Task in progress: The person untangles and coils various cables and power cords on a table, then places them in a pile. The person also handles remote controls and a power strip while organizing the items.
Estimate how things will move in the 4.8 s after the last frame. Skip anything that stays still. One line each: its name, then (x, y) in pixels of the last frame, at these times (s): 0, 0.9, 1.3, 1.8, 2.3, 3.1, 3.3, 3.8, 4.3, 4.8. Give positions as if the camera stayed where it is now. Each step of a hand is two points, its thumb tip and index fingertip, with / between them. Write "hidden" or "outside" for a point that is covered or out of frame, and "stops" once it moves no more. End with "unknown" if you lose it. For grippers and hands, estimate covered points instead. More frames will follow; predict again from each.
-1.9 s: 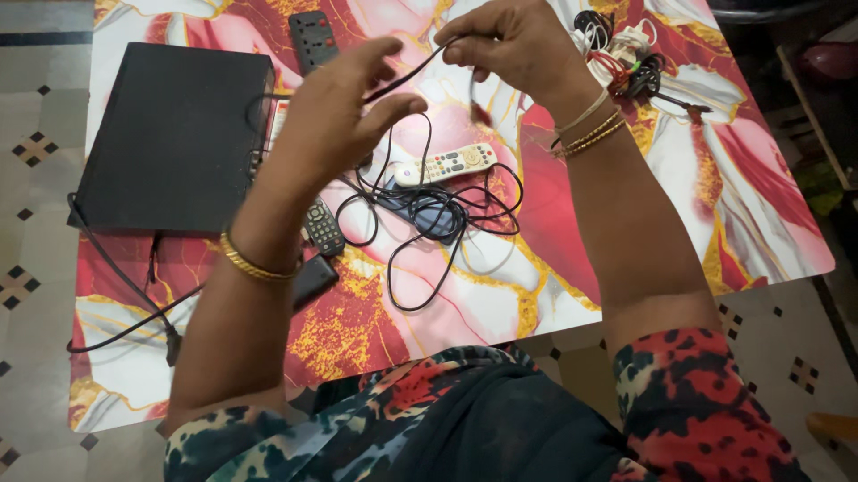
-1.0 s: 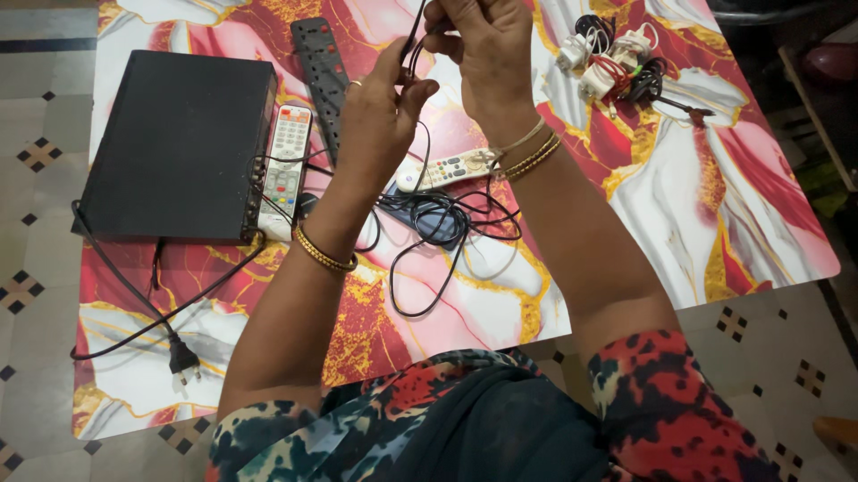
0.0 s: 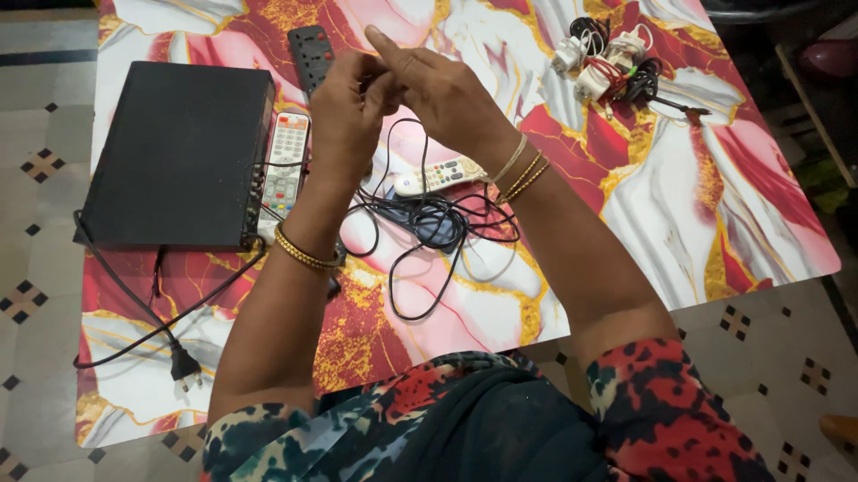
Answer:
black RCA cable with red and white plugs: (382, 83) (384, 57) (391, 60) (434, 60) (446, 64) (406, 69) (422, 71) (432, 75) (435, 69) (438, 71)
left hand: (392, 70)/(385, 70) (371, 60)/(364, 59) (379, 60)/(374, 57) (427, 112)/(411, 84) (401, 93)/(410, 83) (396, 72)/(387, 53) (407, 80)/(387, 39) (428, 109)/(411, 97) (422, 108)/(405, 100) (416, 104)/(408, 90)
right hand: (398, 91)/(369, 26) (400, 78)/(391, 56) (398, 82)/(389, 65) (425, 46)/(426, 38) (452, 40)/(465, 31) (414, 78)/(406, 71) (430, 53)/(422, 53) (439, 72)/(428, 58) (420, 71)/(414, 60) (449, 57)/(466, 52)

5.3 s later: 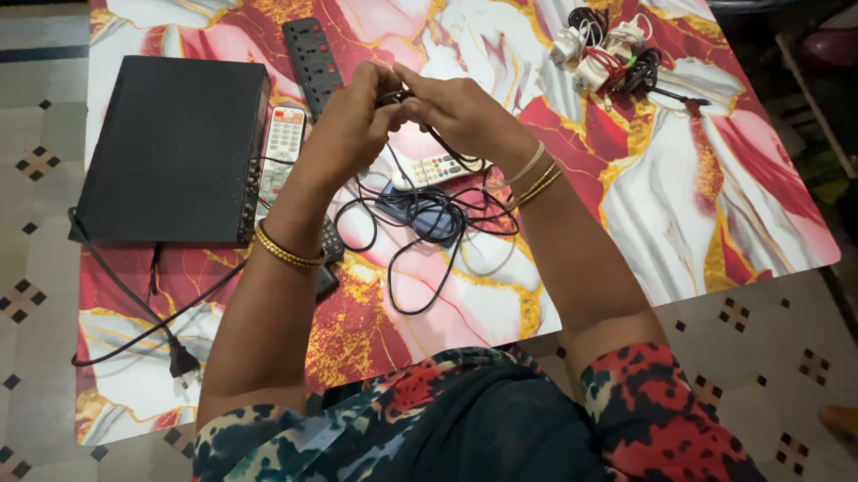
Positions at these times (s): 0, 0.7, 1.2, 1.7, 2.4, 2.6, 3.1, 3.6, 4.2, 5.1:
black RCA cable with red and white plugs: (416, 114) (447, 68) (441, 82) (400, 112) (423, 78) (432, 75) (448, 76) (431, 84) (427, 86) (457, 91)
left hand: (400, 102)/(390, 85) (436, 101)/(432, 80) (419, 104)/(419, 102) (397, 103)/(394, 99) (398, 72)/(394, 42) (414, 93)/(389, 43) (450, 126)/(445, 132) (415, 142)/(411, 145) (417, 85)/(406, 63) (445, 127)/(391, 70)
right hand: (407, 106)/(391, 62) (476, 23)/(465, 14) (470, 39)/(469, 22) (408, 160)/(395, 74) (426, 64)/(414, 70) (446, 50)/(429, 55) (466, 53)/(442, 59) (420, 150)/(381, 99) (424, 96)/(427, 94) (465, 59)/(456, 78)

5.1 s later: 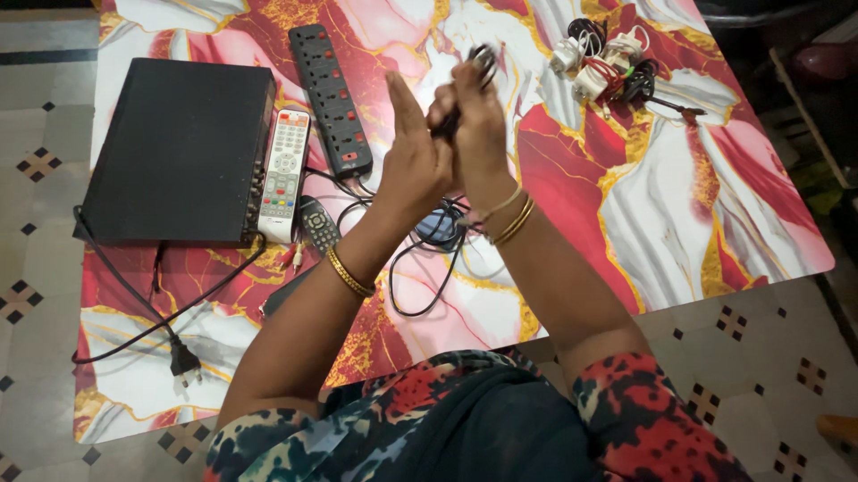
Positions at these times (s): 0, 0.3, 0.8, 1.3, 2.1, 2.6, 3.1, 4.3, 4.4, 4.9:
black RCA cable with red and white plugs: (460, 96) (473, 96) (425, 115) (434, 102) (441, 97) (476, 103) (445, 99) (426, 109) (425, 109) (424, 70)
left hand: (448, 131)/(395, 74) (457, 135)/(446, 114) (420, 120)/(414, 123) (417, 102)/(403, 99) (432, 136)/(415, 76) (458, 148)/(436, 103) (419, 110)/(424, 100) (408, 95)/(400, 54) (403, 92)/(398, 54) (419, 97)/(394, 52)
right hand: (468, 65)/(458, 83) (498, 46)/(488, 67) (426, 122)/(428, 81) (430, 111)/(429, 116) (437, 96)/(422, 96) (509, 50)/(488, 72) (441, 86)/(498, 44) (417, 101)/(414, 96) (415, 100)/(412, 95) (427, 89)/(417, 68)

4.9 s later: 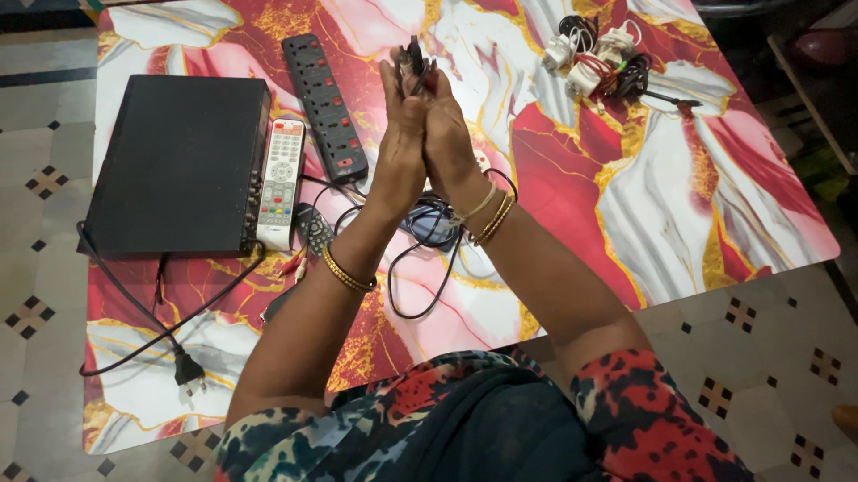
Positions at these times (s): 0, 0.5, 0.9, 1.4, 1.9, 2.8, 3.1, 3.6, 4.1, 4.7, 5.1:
black RCA cable with red and white plugs: (414, 74) (410, 87) (399, 85) (333, 83) (413, 135) (383, 121) (389, 110) (375, 91) (304, 78) (317, 101) (419, 184)
left hand: (409, 100)/(383, 57) (423, 83)/(426, 86) (410, 69)/(418, 68) (345, 33)/(349, 50) (429, 119)/(424, 154) (405, 117)/(415, 110) (415, 103)/(408, 96) (394, 83)/(398, 83) (283, 26)/(298, 42) (329, 100)/(326, 61) (400, 197)/(409, 175)
right hand: (418, 92)/(407, 73) (416, 65)/(409, 24) (445, 76)/(424, 34) (425, 160)/(418, 156) (440, 116)/(452, 102) (447, 95)/(447, 83) (420, 102)/(419, 68) (408, 93)/(446, 19) (386, 153)/(382, 155) (427, 152)/(424, 144) (414, 124)/(409, 119)

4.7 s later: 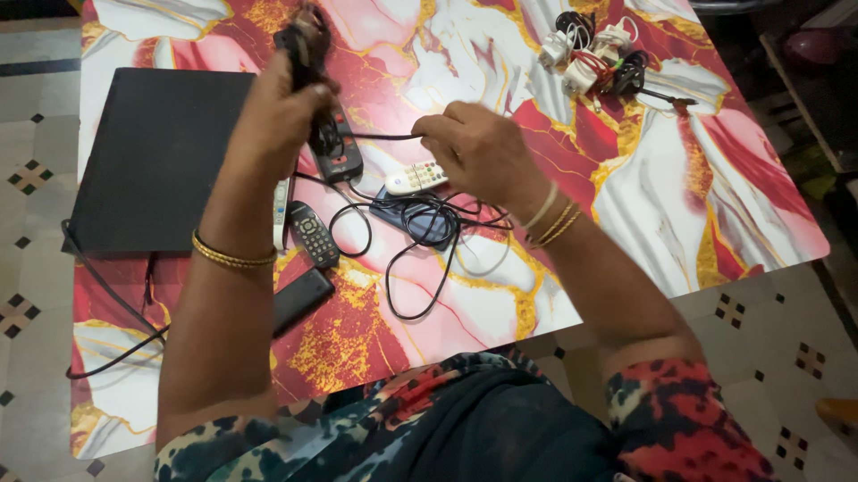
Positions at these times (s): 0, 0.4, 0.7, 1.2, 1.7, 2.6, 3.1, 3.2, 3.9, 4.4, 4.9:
black RCA cable with red and white plugs: (315, 91) (418, 175) (402, 128) (375, 82) (379, 96) (387, 94) (383, 96) (376, 97) (367, 109) (362, 121) (381, 127)
left hand: (326, 90)/(324, 51) (399, 189)/(408, 167) (377, 138)/(384, 123) (364, 111)/(359, 59) (384, 118)/(359, 60) (379, 137)/(364, 68) (382, 132)/(368, 73) (379, 128)/(364, 72) (379, 127)/(375, 115) (381, 132)/(372, 111) (398, 142)/(373, 114)
right hand: (426, 143)/(423, 134) (413, 114)/(409, 109) (412, 136)/(402, 135) (430, 141)/(400, 135) (425, 126)/(419, 101) (414, 139)/(400, 105) (406, 128)/(412, 95) (403, 123)/(411, 94) (412, 140)/(395, 120) (414, 139)/(401, 126) (424, 136)/(437, 119)

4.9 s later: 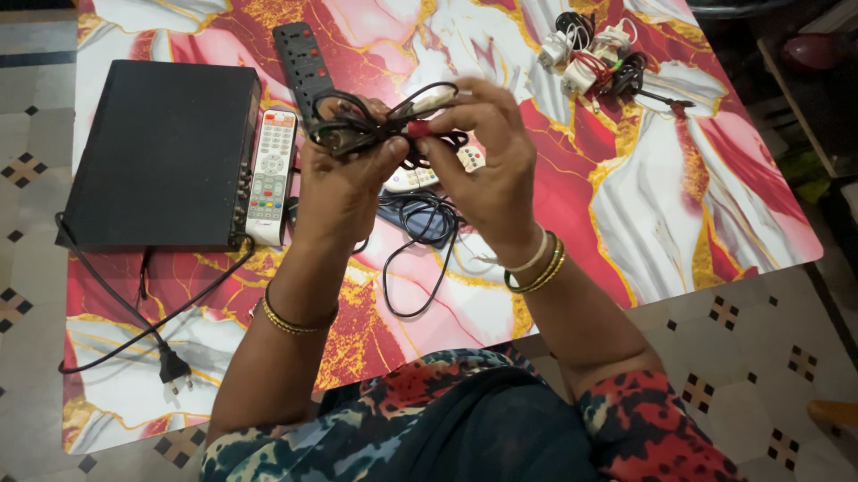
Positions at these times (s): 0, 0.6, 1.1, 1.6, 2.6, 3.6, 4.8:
black RCA cable with red and white plugs: (383, 129) (385, 132) (376, 127) (367, 118) (391, 122) (367, 131) (392, 171)
left hand: (400, 143)/(376, 115) (401, 153)/(386, 132) (373, 132)/(365, 119) (371, 119)/(370, 104) (405, 152)/(381, 113) (382, 157)/(365, 117) (410, 184)/(408, 159)
right hand: (426, 138)/(440, 121) (433, 138)/(455, 105) (442, 124)/(447, 97) (437, 125)/(441, 101) (421, 134)/(441, 109) (411, 166)/(418, 139) (428, 122)/(424, 129)

